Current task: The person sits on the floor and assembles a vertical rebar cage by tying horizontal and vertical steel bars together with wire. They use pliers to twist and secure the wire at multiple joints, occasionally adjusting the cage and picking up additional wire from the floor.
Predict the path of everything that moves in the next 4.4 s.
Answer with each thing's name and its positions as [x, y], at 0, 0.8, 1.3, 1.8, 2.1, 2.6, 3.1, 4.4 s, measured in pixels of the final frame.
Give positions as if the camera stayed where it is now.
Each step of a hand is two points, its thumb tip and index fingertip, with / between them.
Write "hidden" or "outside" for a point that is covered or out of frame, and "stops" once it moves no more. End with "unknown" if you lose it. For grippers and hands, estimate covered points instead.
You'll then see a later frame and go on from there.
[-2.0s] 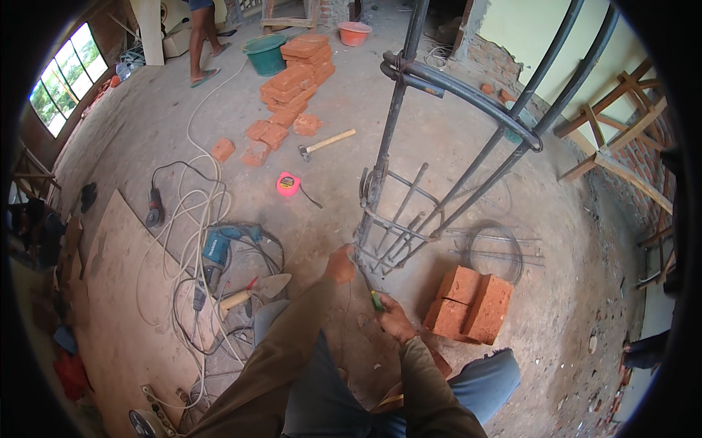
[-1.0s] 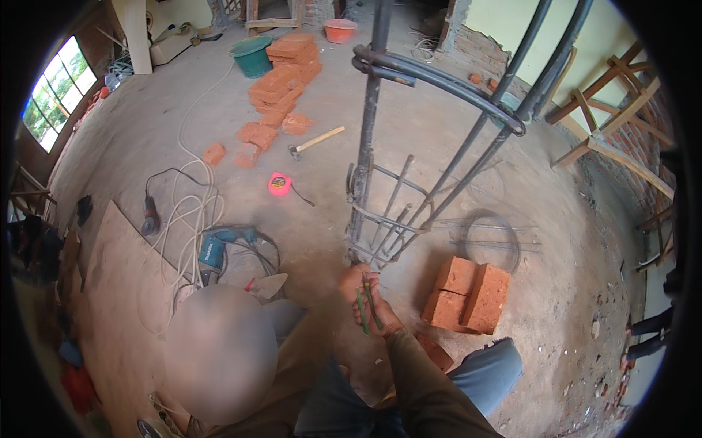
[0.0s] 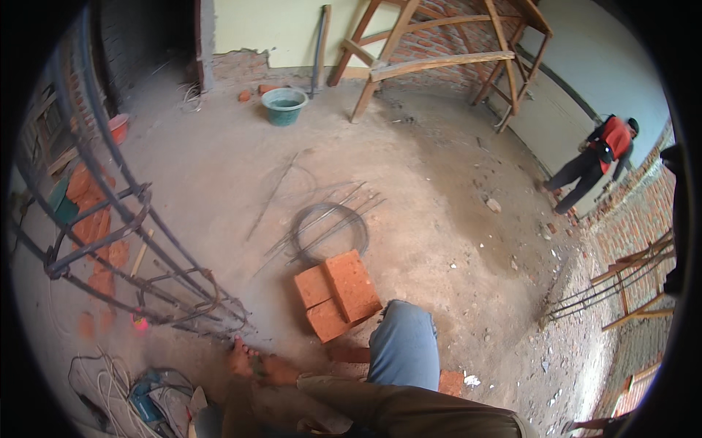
green-handled pliers: hidden hidden [269, 365] [274, 371] [281, 359] [286, 354] [286, 363] [295, 354]
short piece of tie wire: hidden hidden hidden hidden hidden hidden [260, 345] [235, 357]
left hand: [233, 336]/[243, 347] [241, 332]/[250, 339] [240, 336]/[249, 343] [255, 342]/[263, 348] [252, 345]/[255, 349] [254, 346]/[253, 344] [259, 345]/[261, 340] [235, 357]/[235, 354]
right hand: [258, 381]/[258, 360] [268, 369]/[272, 356] [268, 374]/[269, 366] [278, 368]/[274, 376] [288, 373]/[283, 367] [299, 360]/[296, 354] [286, 359]/[281, 358] [308, 366]/[310, 348]

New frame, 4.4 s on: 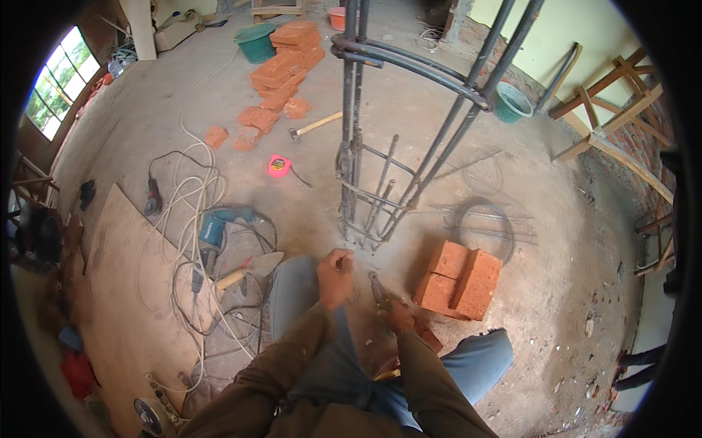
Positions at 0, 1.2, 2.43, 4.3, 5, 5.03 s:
green-handled pliers: [380, 296] [420, 319] [217, 199] [308, 112] [404, 8] [407, 4]
left hand: [349, 258]/[351, 256] [344, 281]/[347, 280] [122, 372]/[132, 372] outside outside outside
right hand: [380, 312]/[395, 301] [423, 357]/[421, 330] [240, 271]/[276, 278] [275, 133]/[274, 155] [372, 16]/[369, 34] [374, 10]/[371, 27]

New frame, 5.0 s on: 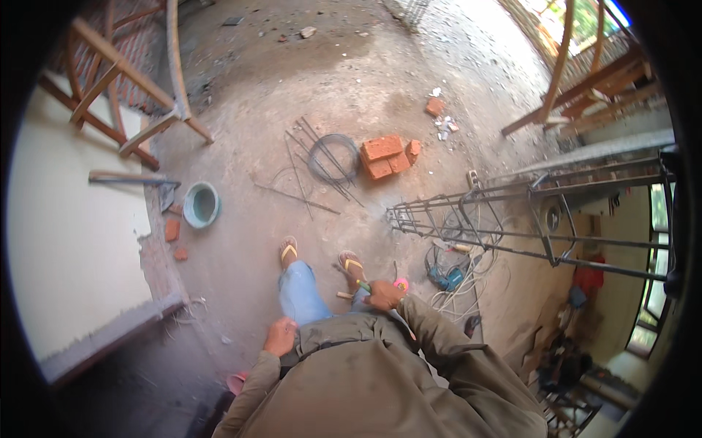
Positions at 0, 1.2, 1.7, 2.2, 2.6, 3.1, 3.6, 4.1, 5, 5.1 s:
green-handled pliers: [361, 284] [359, 234] stops
short piece of tie wire: hidden [374, 211] [386, 209] [409, 212] [409, 217] [410, 218] stops
left hand: [292, 324]/[295, 326] [374, 211]/[376, 210] [384, 209]/[388, 209] [407, 211]/[411, 211] [412, 213]/[414, 215] [413, 213]/[416, 213] [411, 215]/[414, 214] stops
right hand: [366, 299]/[369, 291] [357, 241]/[369, 241] [401, 217]/[417, 216] [415, 232]/[421, 228] [419, 225]/[428, 220] [422, 219]/[424, 214] [421, 222]/[421, 219] [418, 224]/[419, 222] stops

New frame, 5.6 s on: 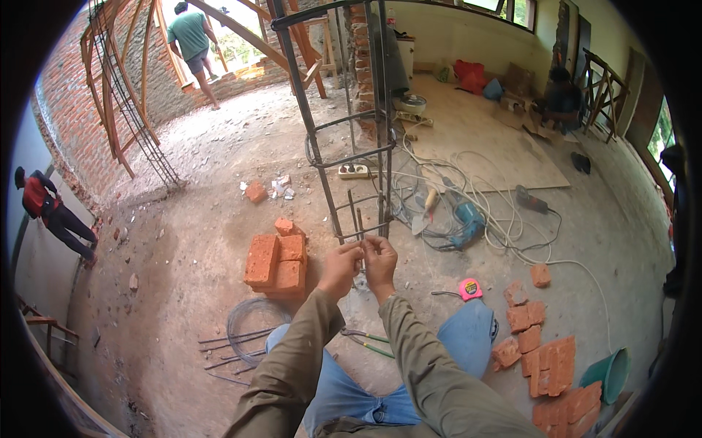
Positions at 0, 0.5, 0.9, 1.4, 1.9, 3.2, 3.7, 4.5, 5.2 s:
green-handled pliers: [369, 342] [369, 342] [364, 337] [360, 332] [376, 285] [371, 281] [370, 279] [364, 279] [365, 309]
left hand: [361, 249]/[367, 244] [368, 267]/[372, 261] [318, 326]/[320, 322] [311, 347]/[311, 340] [312, 340]/[313, 335] [331, 319]/[332, 314] [380, 261]/[388, 270] [391, 254]/[392, 265] [381, 269]/[385, 279]
right hand: [365, 241]/[366, 239] [366, 237]/[356, 240] [373, 346]/[381, 333] [369, 346]/[373, 341] [385, 318]/[383, 298] [380, 309]/[387, 293] [398, 293]/[385, 289] [384, 298]/[376, 300] [390, 316]/[372, 322]

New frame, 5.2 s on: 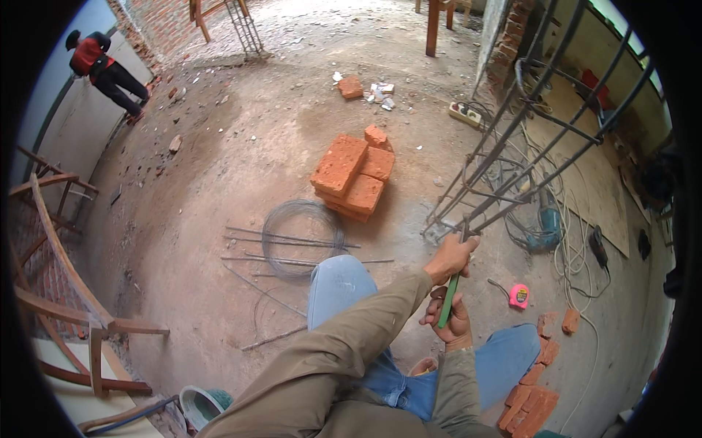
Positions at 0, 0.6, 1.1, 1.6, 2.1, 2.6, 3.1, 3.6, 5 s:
green-handled pliers: [453, 283] [414, 309] [416, 309] [418, 304] [424, 306] [439, 311] [439, 311] [439, 311] hidden
left hand: [477, 240]/[472, 251] [423, 276]/[411, 269] [449, 245]/[446, 232] [476, 202]/[471, 202] [458, 191]/[444, 178] [499, 108]/[489, 103] [488, 102]/[494, 99] [490, 101]/[496, 100] [337, 319]/[336, 314]
right hand: [460, 294]/[438, 290] [414, 320]/[416, 318] [418, 311]/[421, 307] [403, 306]/[407, 301] [418, 295]/[421, 289] [551, 153]/[559, 125] [542, 123]/[549, 116] [547, 123]/[553, 116] [591, 132]/[583, 128]

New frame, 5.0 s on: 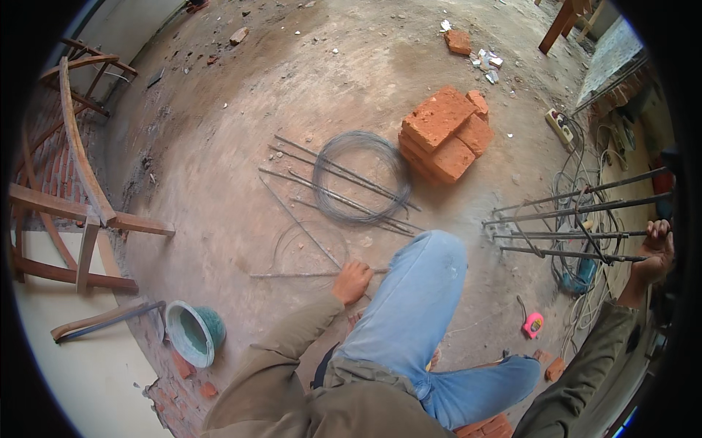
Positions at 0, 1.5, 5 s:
coil of tie wire: [361, 177] [315, 180] hidden
left hand: [367, 276]/[368, 270] [324, 223]/[321, 221] unknown
right hand: [668, 235]/[665, 226] [667, 235]/[664, 229] [652, 207]/[658, 200]

